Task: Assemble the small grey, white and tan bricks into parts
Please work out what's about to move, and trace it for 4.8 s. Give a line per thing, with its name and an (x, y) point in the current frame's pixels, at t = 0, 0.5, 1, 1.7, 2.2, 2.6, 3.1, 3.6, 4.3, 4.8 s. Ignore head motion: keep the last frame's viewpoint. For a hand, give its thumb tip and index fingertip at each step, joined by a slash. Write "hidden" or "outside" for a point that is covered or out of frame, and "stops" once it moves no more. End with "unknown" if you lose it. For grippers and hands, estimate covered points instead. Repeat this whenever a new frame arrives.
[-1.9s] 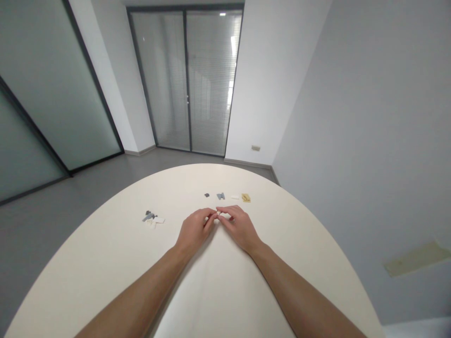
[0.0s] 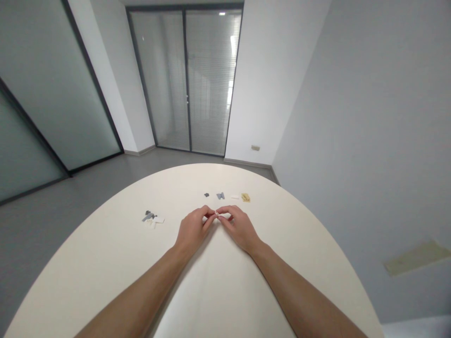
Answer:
small white brick assembly: (216, 214) (217, 214) (216, 214) (218, 213) (219, 213) (224, 213) (227, 210) (230, 202) (237, 198) (236, 198)
right hand: (220, 217)/(216, 213) (219, 217)/(216, 214) (219, 218)/(216, 214) (220, 216)/(216, 213) (222, 215)/(219, 213) (227, 214)/(226, 212) (228, 212)/(227, 211) (232, 203)/(229, 201) (238, 198)/(237, 196) (234, 199)/(234, 195)

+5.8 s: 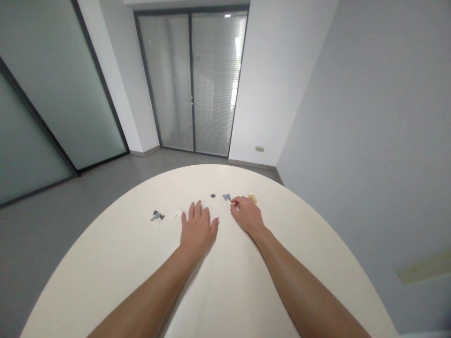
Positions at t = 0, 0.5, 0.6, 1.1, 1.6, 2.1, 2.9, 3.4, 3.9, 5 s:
flat white brick plate: hidden hidden hidden (203, 209) (217, 220) (222, 221) (227, 217) stops
left hand: (215, 219)/(209, 213) (199, 214)/(201, 206) (197, 213)/(199, 206) (198, 214)/(206, 207) (211, 220)/(221, 214) (214, 222)/(225, 218) (219, 220)/(223, 217) (219, 219)/(222, 220) (219, 219)/(222, 216) (220, 221)/(223, 215)
right hand: (234, 205)/(232, 203) (234, 205)/(232, 204) (234, 205)/(232, 204) (233, 208)/(230, 208) (230, 215)/(227, 208) (228, 224)/(224, 217) (231, 218)/(229, 217) stops

